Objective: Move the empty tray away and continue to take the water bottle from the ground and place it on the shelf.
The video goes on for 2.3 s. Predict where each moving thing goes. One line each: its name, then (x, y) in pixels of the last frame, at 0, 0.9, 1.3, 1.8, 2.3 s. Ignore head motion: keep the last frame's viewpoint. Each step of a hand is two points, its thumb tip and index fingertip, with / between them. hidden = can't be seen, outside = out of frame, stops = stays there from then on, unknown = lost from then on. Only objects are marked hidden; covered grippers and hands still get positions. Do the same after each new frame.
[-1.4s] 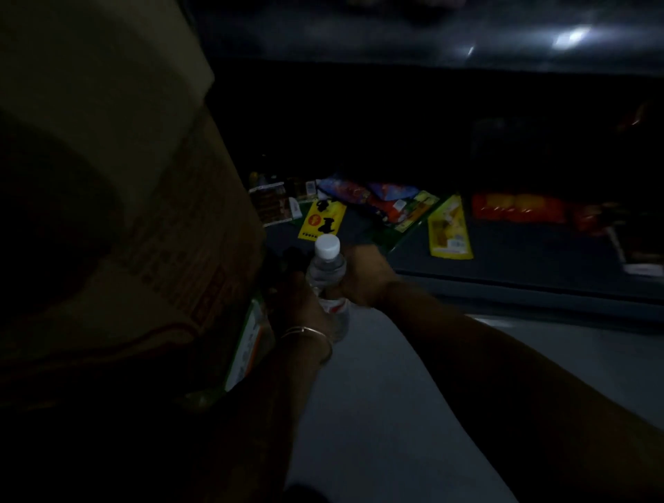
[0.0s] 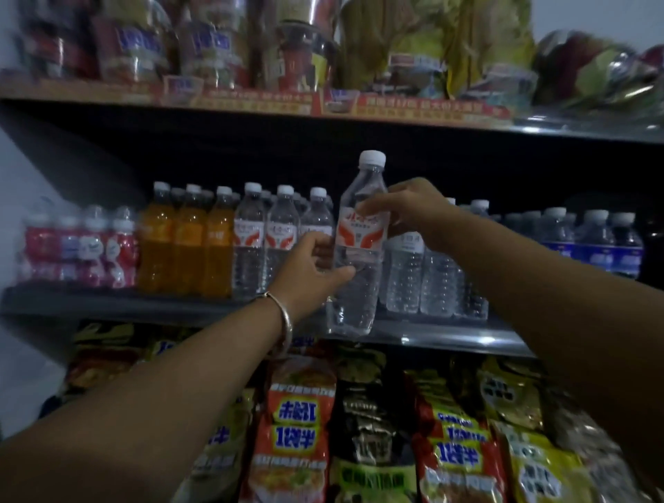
left hand: (356, 264)/(342, 241) (338, 269)/(338, 222) (337, 270)/(338, 223) (334, 275)/(335, 222) (341, 284)/(339, 237)
right hand: (358, 210)/(368, 215) (347, 225)/(351, 224) (345, 247)/(353, 246) (341, 241)/(356, 247) (364, 268)/(368, 255)

